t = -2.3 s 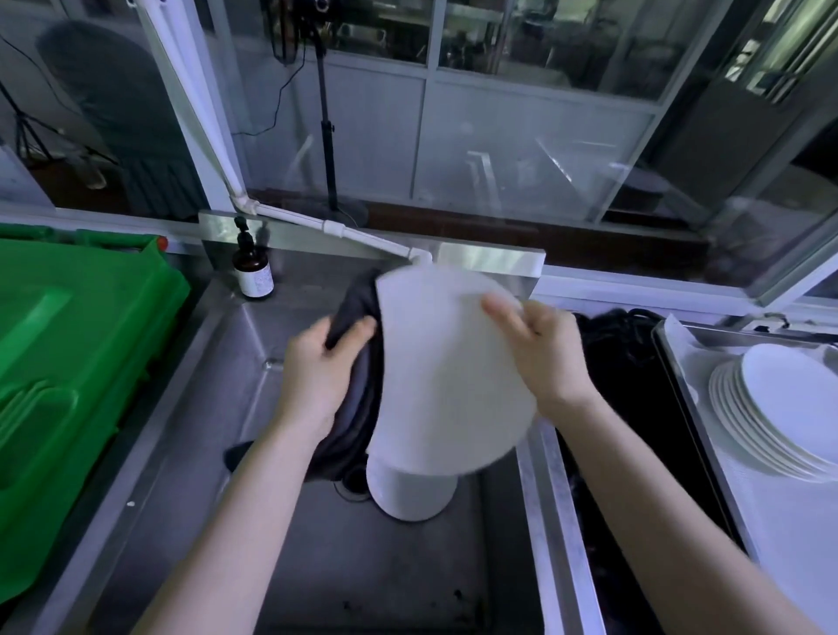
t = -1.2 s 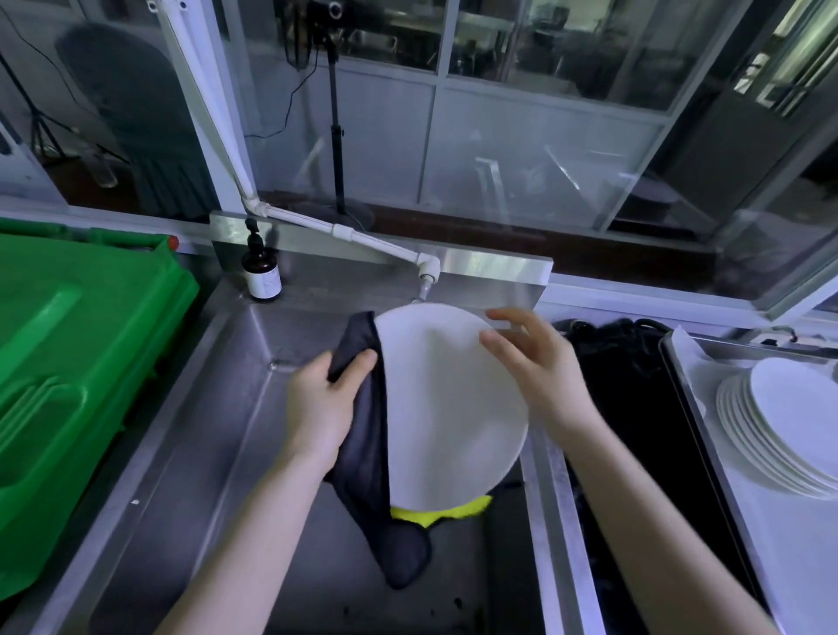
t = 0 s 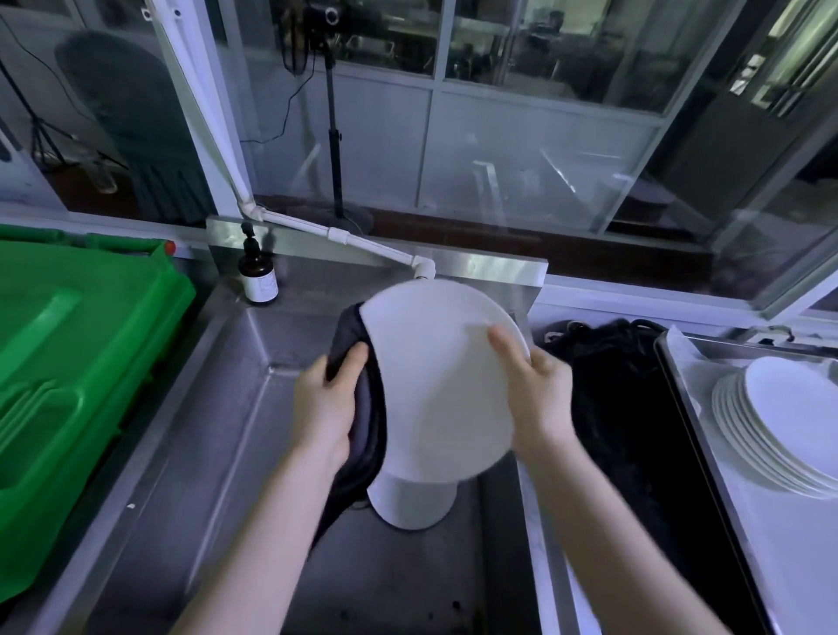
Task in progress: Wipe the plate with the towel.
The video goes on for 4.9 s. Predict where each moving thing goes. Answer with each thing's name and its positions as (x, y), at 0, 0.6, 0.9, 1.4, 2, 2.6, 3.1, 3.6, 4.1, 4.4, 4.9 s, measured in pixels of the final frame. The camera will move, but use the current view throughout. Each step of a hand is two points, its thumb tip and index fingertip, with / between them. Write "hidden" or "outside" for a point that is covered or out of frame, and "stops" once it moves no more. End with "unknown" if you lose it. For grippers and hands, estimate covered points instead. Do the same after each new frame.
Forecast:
white round plate: (435, 381) (420, 363) (421, 379) (443, 384) (433, 399) (451, 431) (472, 388) (472, 334) (459, 355) (447, 375) (437, 393)
dark gray and yellow towel: (359, 419) (356, 401) (364, 444) (409, 354) (400, 390) (425, 374) (408, 383) (430, 411) (446, 390) (421, 427) (424, 396)
left hand: (359, 342)/(360, 363) (339, 336)/(349, 354) (329, 327)/(355, 344) (445, 348)/(440, 289) (409, 325)/(404, 284) (438, 374)/(448, 321) (403, 403)/(404, 349) (449, 432)/(452, 371) (458, 413)/(477, 354) (450, 364)/(459, 312) (451, 327)/(456, 287)
right hand: (490, 326)/(485, 367) (453, 449)/(429, 395) (432, 415)/(406, 391) (474, 321)/(428, 349) (436, 359)/(424, 376) (492, 364)/(487, 325) (537, 338)/(538, 299) (543, 302)/(546, 279) (519, 324)/(486, 328) (484, 348)/(459, 335) (476, 352)/(451, 343)

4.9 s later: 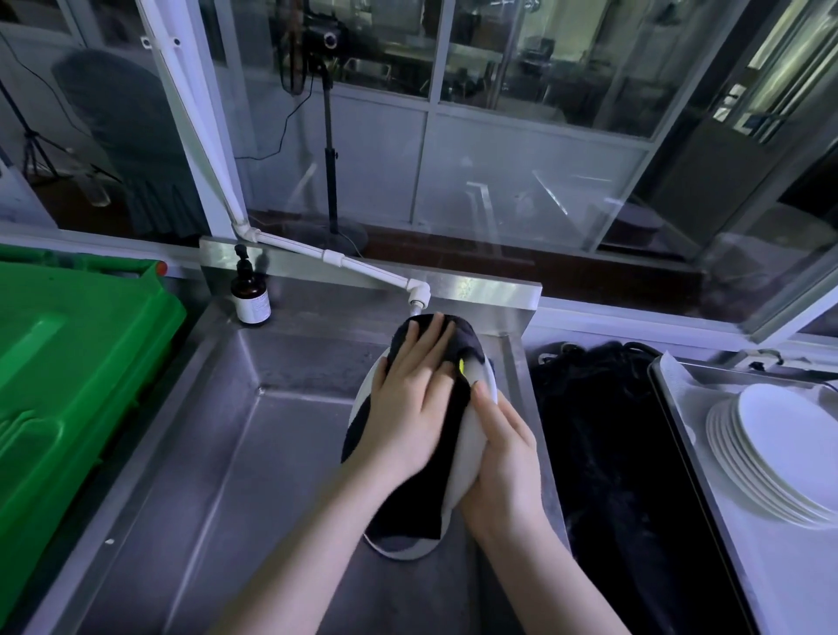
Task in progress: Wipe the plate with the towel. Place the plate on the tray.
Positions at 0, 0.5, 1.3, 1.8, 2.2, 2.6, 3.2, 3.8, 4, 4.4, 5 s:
white round plate: (432, 429) (443, 422) (487, 406) (560, 431) (694, 431) (796, 470) outside (824, 445) (805, 450) stops
dark gray and yellow towel: (419, 432) (430, 420) (420, 456) (462, 484) (556, 471) (673, 519) (766, 505) (723, 497) (713, 500) (717, 503) (598, 505)
left hand: (447, 361)/(452, 319) (458, 431)/(474, 372) (429, 413)/(441, 365) (474, 384)/(482, 361) (561, 412)/(594, 409) (705, 437)/(702, 442) (794, 423)/(812, 430) (767, 432)/(767, 413) (756, 434)/(745, 406) (766, 441)/(719, 409) (589, 421)/(581, 413)
right hand: (473, 387)/(447, 379) (510, 384)/(478, 372) (551, 373)/(516, 359) (619, 401)/(583, 382) (706, 465)/(682, 419) (799, 532)/(772, 485) outside outside outside outside (640, 437)/(629, 423)

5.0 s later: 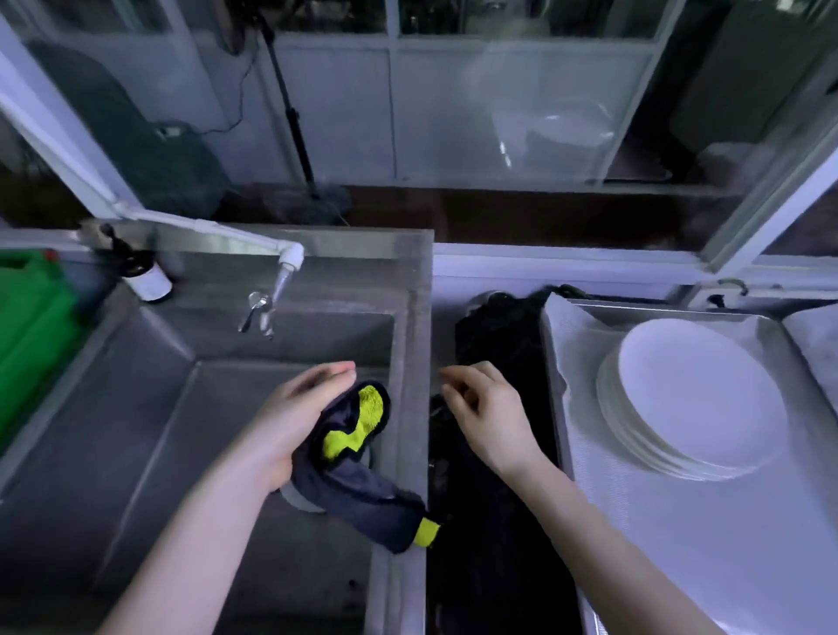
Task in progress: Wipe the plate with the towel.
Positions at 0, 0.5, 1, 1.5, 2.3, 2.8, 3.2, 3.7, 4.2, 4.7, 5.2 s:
white round plate: (305, 494) (305, 494) (317, 460) (317, 456) (272, 393) (254, 351) (236, 353) (231, 336) (251, 321) (273, 304) (233, 347)
dark gray and yellow towel: (356, 465) (225, 484) (256, 515) (257, 506) (109, 375) (219, 401) (228, 400) (275, 390) (248, 439) (261, 411) (245, 359)
left hand: (357, 378)/(362, 370) (244, 437)/(241, 442) (272, 473)/(271, 456) (277, 479)/(285, 466) (103, 375)/(88, 360) (225, 477)/(259, 414) (259, 375)/(297, 347) (272, 393)/(310, 338) (293, 404)/(306, 322) (250, 310)/(246, 248) (261, 281)/(258, 218)
right hand: (447, 390)/(442, 376) (317, 452)/(322, 442) (344, 471)/(361, 459) (340, 459)/(356, 444) (309, 409)/(308, 373) (314, 375)/(298, 352) (313, 360)/(296, 332) (319, 352)/(299, 327) (336, 358)/(320, 345) (352, 337)/(335, 293) (306, 371)/(295, 315)

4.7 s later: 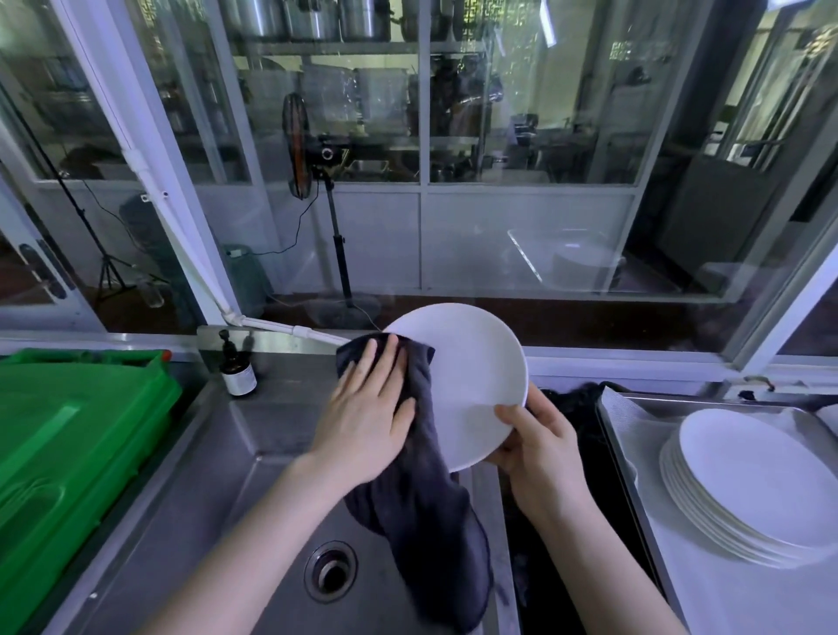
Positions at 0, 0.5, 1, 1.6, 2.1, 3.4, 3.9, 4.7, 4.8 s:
white round plate: (443, 388) (422, 419) (392, 415) (403, 407) (385, 463) (388, 485) (386, 466) (407, 512) (405, 506)
dark gray and yellow towel: (412, 478) (394, 435) (421, 436) (415, 439) (340, 498) (303, 489) (330, 508) (336, 510) (324, 507)
left hand: (409, 393)/(400, 348) (410, 372)/(409, 326) (428, 403)/(440, 349) (428, 450)/(439, 393) (379, 378)/(385, 346) (349, 430)/(344, 425) (328, 441)/(326, 448) (382, 448)/(360, 449) (377, 441)/(359, 445)
right hand: (493, 414)/(482, 380) (469, 439)/(456, 396) (446, 428)/(432, 402) (451, 432)/(439, 393) (440, 463)/(416, 418) (425, 431)/(391, 421) (427, 447)/(426, 425) (385, 421)/(394, 435) (393, 415)/(398, 429)

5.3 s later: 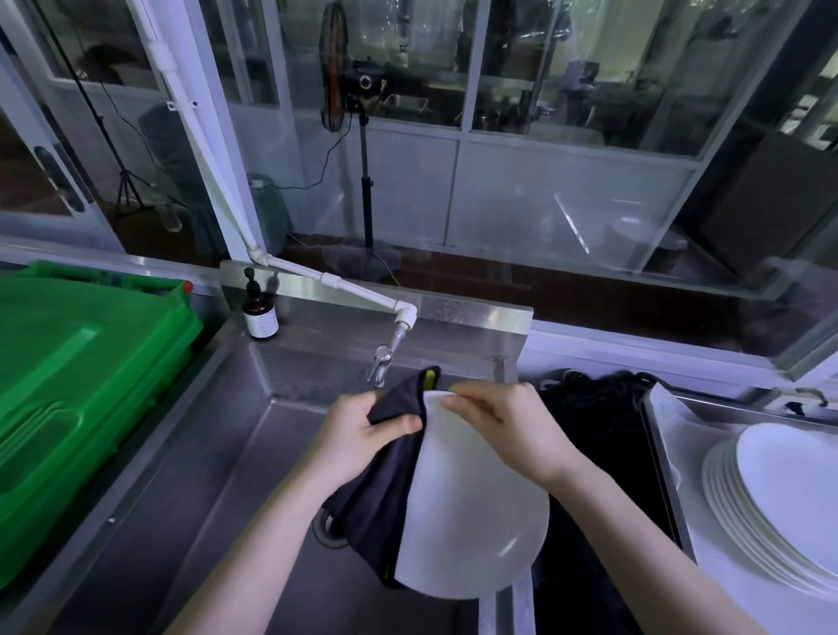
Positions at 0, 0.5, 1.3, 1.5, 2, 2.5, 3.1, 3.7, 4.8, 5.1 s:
white round plate: (458, 495) (426, 427) (462, 489) (433, 411) (451, 473) (422, 422) (411, 401) (430, 464) (373, 420) (406, 426)
dark gray and yellow towel: (380, 478) (363, 482) (379, 493) (362, 468) (368, 467) (384, 501) (389, 510) (331, 488) (367, 474) (396, 434)
left hand: (421, 420)/(405, 422) (365, 380)/(357, 397) (424, 416)/(408, 416) (363, 382)/(364, 401) (415, 409)/(400, 405) (351, 387)/(351, 401) (341, 394)/(347, 421) (369, 399)/(363, 407) (313, 374)/(359, 389) (422, 400)/(386, 340)
right hand: (445, 394)/(462, 422) (481, 380)/(484, 365) (437, 394)/(482, 416) (498, 353)/(527, 406) (431, 398)/(475, 415) (480, 369)/(477, 369) (492, 376)/(478, 428) (445, 370)/(492, 406) (376, 467)/(361, 434) (434, 378)/(412, 416)

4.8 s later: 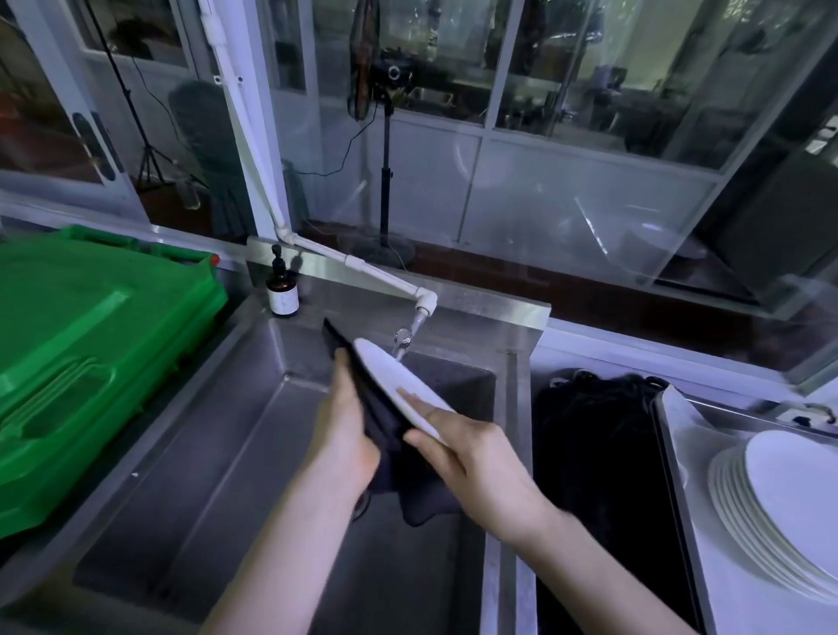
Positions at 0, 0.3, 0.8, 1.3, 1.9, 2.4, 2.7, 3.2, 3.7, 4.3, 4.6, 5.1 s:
white round plate: (403, 390) (438, 396) (439, 417) (458, 455) (476, 410) (480, 363) (483, 369) (463, 399) (477, 400) (498, 399) (497, 390) (448, 382)
dark gray and yellow towel: (393, 443) (429, 401) (431, 428) (415, 434) (409, 420) (453, 420) (475, 435) (447, 444) (455, 401) (436, 448) (411, 455) (375, 457)
left hand: (348, 343)/(388, 363) (457, 371)/(423, 314) (474, 385)/(464, 326) (468, 391)/(474, 341) (414, 411)/(408, 360) (476, 422)/(488, 374) (506, 445)/(525, 398) (479, 337)/(478, 301) (489, 388)/(497, 342) (468, 378)/(469, 334) (407, 394)/(414, 381) (431, 336)/(446, 351)
right hand: (408, 431)/(394, 401) (469, 352)/(444, 387) (493, 364)/(454, 372) (510, 390)/(503, 357) (547, 363)/(543, 337) (560, 343)/(561, 319) (560, 347)/(562, 320) (532, 370)/(528, 341) (543, 367)/(541, 338) (553, 365)/(552, 340) (571, 355)/(570, 331) (454, 384)/(459, 332)

